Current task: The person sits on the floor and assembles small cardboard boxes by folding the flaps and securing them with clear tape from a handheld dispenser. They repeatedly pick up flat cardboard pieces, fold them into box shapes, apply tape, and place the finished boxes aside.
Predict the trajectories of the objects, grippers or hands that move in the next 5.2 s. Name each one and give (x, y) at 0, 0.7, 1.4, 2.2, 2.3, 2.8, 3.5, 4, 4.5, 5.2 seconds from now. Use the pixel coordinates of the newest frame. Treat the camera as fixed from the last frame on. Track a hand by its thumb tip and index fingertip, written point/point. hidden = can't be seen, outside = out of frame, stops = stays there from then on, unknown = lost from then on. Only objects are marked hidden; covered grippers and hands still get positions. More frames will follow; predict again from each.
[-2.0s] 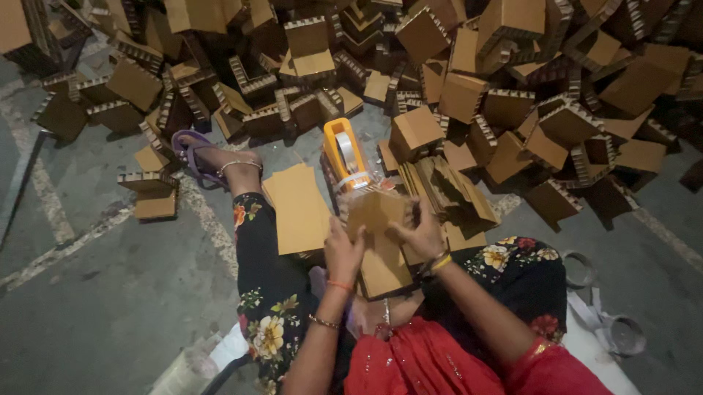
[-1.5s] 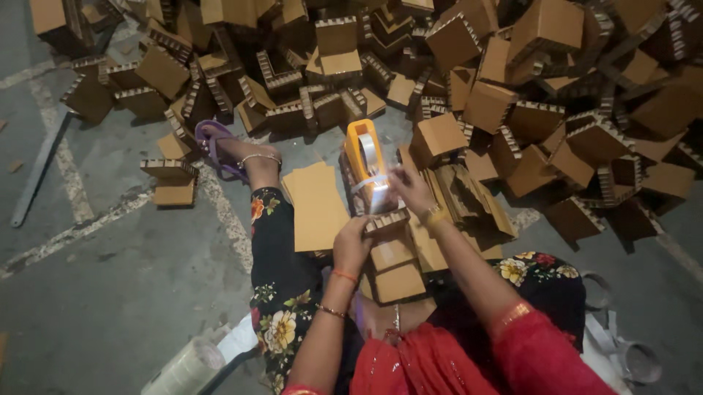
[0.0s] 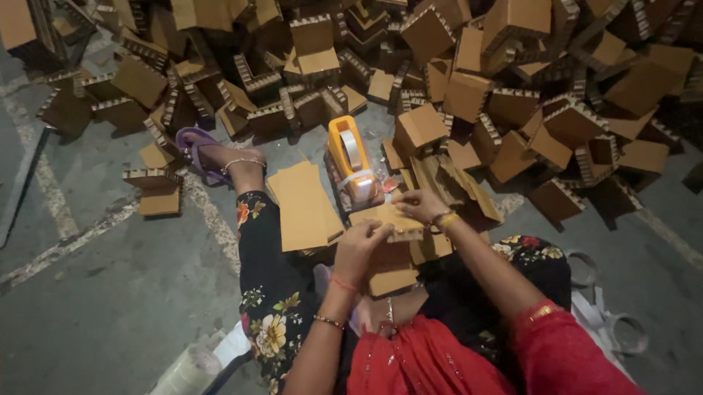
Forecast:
honeycomb cardboard corner piece: (388, 233) (383, 238) (384, 230) (391, 228) (398, 235) (364, 20) hidden hidden hidden hidden
honeycomb cardboard corner piece: (420, 129) (420, 129) (420, 129) (420, 129) (420, 129) (420, 129) (424, 184) (395, 241) (397, 254) (397, 251)
left hand: (379, 239)/(391, 226) (366, 234)/(373, 217) (367, 234)/(372, 219) (381, 238)/(387, 227) (402, 252)/(401, 241) (387, 254)/(387, 251) (387, 324)/(380, 315) (415, 319)/(409, 310) (369, 221)/(367, 219) (398, 251)/(391, 234)
right hand: (396, 210)/(395, 203) (370, 176)/(373, 177) (384, 201)/(381, 195) (395, 217)/(394, 217) (412, 225)/(403, 215) (453, 112)/(460, 99) (428, 217)/(438, 214) (404, 241)/(386, 228) (411, 248)/(402, 245) (402, 240)/(392, 212)

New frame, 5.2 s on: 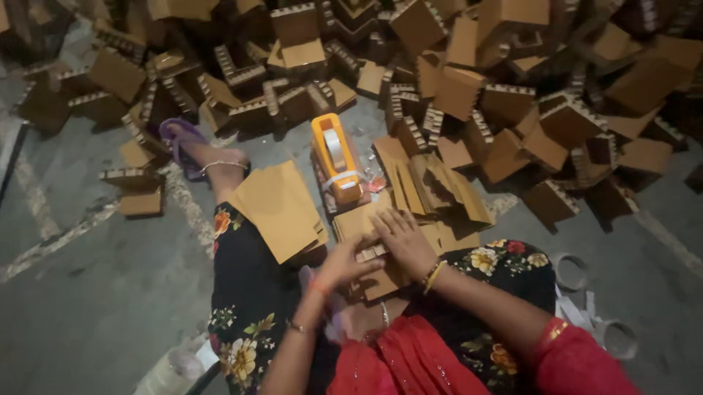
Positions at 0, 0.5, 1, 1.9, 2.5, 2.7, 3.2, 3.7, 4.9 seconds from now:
honeycomb cardboard corner piece: (376, 258) (382, 253) (379, 264) (370, 241) (364, 237) (367, 232) (373, 235) (379, 236) (365, 241)
folded brown card sheet: hidden (475, 186) (383, 261) (375, 247) (369, 249) (374, 245) (376, 251) (383, 250) (369, 260)
left hand: (379, 255)/(372, 236) (370, 254)/(375, 236) (366, 249)/(370, 235) (360, 239)/(364, 224) (350, 228)/(355, 216) (354, 229)/(357, 216) (356, 226)/(363, 216) (360, 231)/(369, 216) (370, 247)/(359, 227)
right hand: (384, 243)/(373, 215) (488, 187)/(487, 179) (392, 259)/(393, 226) (378, 234)/(372, 213) (344, 169)/(360, 174) (357, 171)/(358, 177) (375, 226)/(381, 202) (379, 208)/(377, 213) (368, 252)/(369, 229)

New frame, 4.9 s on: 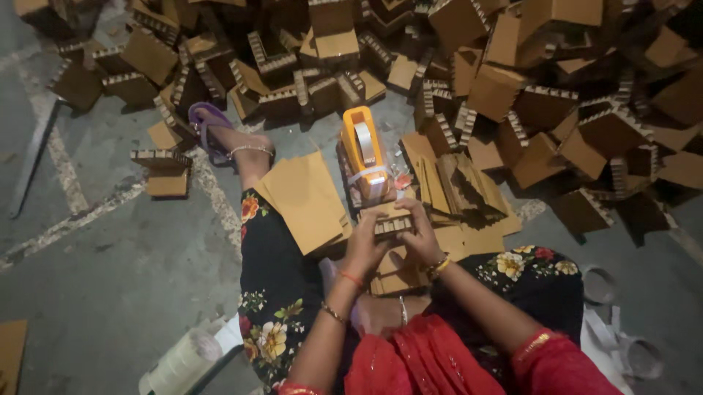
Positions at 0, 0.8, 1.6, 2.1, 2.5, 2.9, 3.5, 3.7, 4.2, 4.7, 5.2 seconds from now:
honeycomb cardboard corner piece: (392, 233) (399, 228) (399, 228) (399, 229) (391, 224) (397, 225) (394, 224) (404, 224) (436, 117) hidden hidden
honeycomb cardboard corner piece: (438, 133) (438, 133) (438, 133) (438, 133) (438, 133) (438, 133) (438, 133) (438, 133) (440, 134) (442, 135) (413, 264)
left hand: (394, 240)/(385, 218) (382, 227)/(386, 207) (385, 227)/(395, 215) (390, 228)/(386, 201) (381, 225)/(379, 205) (382, 224)/(381, 207) (381, 222)/(381, 205) (394, 238)/(396, 220) (392, 239)/(388, 228) (399, 247)/(374, 210) (394, 236)/(371, 209)
right hand: (393, 244)/(396, 222) (404, 230)/(407, 236) (401, 208)/(403, 209) (405, 230)/(406, 218) (379, 167)/(380, 161) (404, 221)/(414, 222) (390, 193)/(393, 197) (406, 210)/(402, 209) (484, 118)/(475, 116) (447, 131)/(452, 127) (435, 250)/(418, 240)

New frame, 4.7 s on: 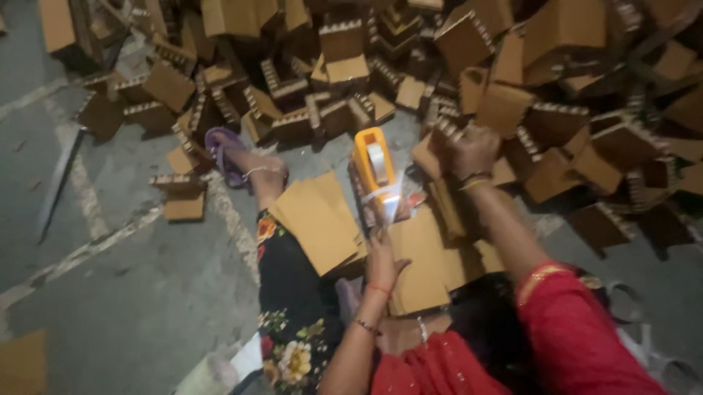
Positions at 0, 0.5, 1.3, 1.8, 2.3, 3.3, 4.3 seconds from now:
honeycomb cardboard corner piece: (448, 146) (428, 279) (423, 274) (426, 267) (420, 267) (417, 270) (407, 251)
folded brown card sheet: hidden hidden hidden (496, 193) (499, 192) (416, 289) (405, 268)
left hand: (412, 261)/(384, 225) (406, 250)/(381, 224) (413, 267)/(404, 250) (409, 268)/(413, 246) (408, 263)/(412, 240) (404, 269)/(406, 250) (388, 250)/(391, 234)
right hand: (452, 142)/(458, 137) (449, 264)/(431, 255) (441, 263)/(432, 252) (562, 163)/(566, 146) (512, 199)/(520, 168) (432, 296)/(415, 275) (412, 241)/(413, 223)

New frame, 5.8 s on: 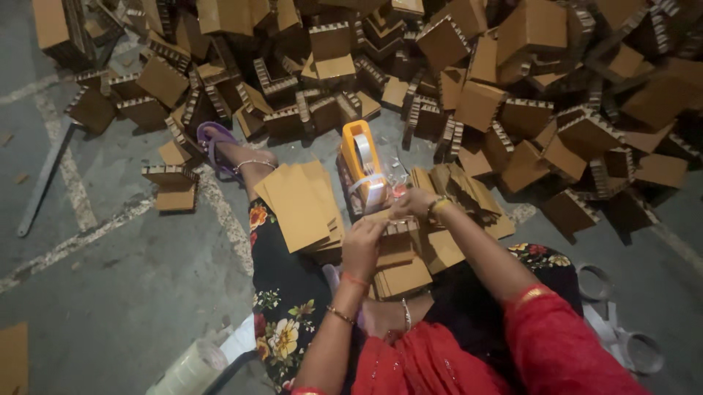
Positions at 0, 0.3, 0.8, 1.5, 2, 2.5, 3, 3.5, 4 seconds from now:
honeycomb cardboard corner piece: (393, 236) (401, 239) (398, 216) (388, 236) (395, 232) (393, 234) (391, 232) (392, 237) (397, 230)
folded brown card sheet: (394, 250) (398, 267) (389, 226) (389, 253) (394, 250) (394, 248) (391, 252) hidden hidden
left hand: (376, 234)/(385, 222) (384, 246)/(393, 238) (355, 227)/(341, 223) (376, 238)/(376, 218) (379, 236)/(381, 217) (377, 233)/(384, 217) (392, 248)/(392, 223) (380, 235)/(376, 217) (383, 233)/(378, 216)
right hand: (393, 216)/(393, 215) (415, 216)/(411, 213) (413, 213)/(415, 191) (382, 177)/(379, 177) (407, 230)/(414, 234) (383, 207)/(392, 208) (408, 233)/(404, 215) (383, 179)/(382, 175) (399, 231)/(411, 230)

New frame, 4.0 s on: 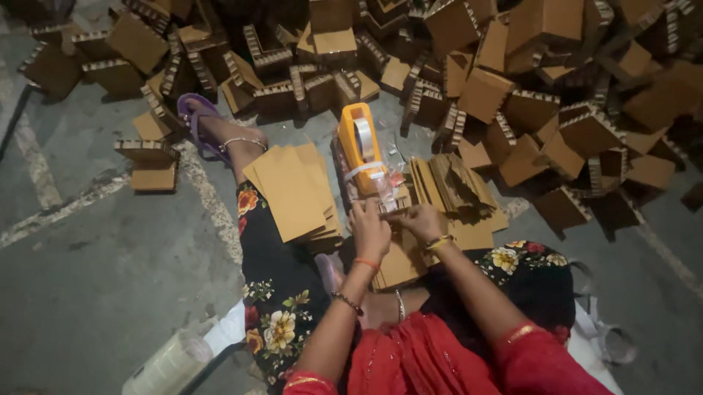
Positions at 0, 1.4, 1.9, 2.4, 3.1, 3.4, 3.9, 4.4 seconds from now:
honeycomb cardboard corner piece: (393, 219) (443, 90) hidden hidden hidden hidden hidden hidden
honeycomb cardboard corner piece: (484, 95) hidden (486, 106) (441, 120) (398, 270) (403, 262) (395, 270) (389, 273)
large cardboard corner piece: (546, 22) (546, 22) (546, 22) (528, 56) (512, 60) stops
left hand: (380, 222)/(377, 205) (400, 246)/(397, 237) (384, 245)/(368, 210) (376, 244)/(353, 206) (373, 248)/(355, 204) (375, 251)/(360, 207) (373, 248)/(369, 208) (374, 221)/(369, 204)
right hand: (395, 221)/(407, 220) (500, 93)/(489, 89) (473, 121)/(497, 102) (454, 153)/(464, 151) (414, 254)/(411, 233) (420, 249)/(415, 240) (402, 263)/(388, 249) (394, 259)/(386, 249)

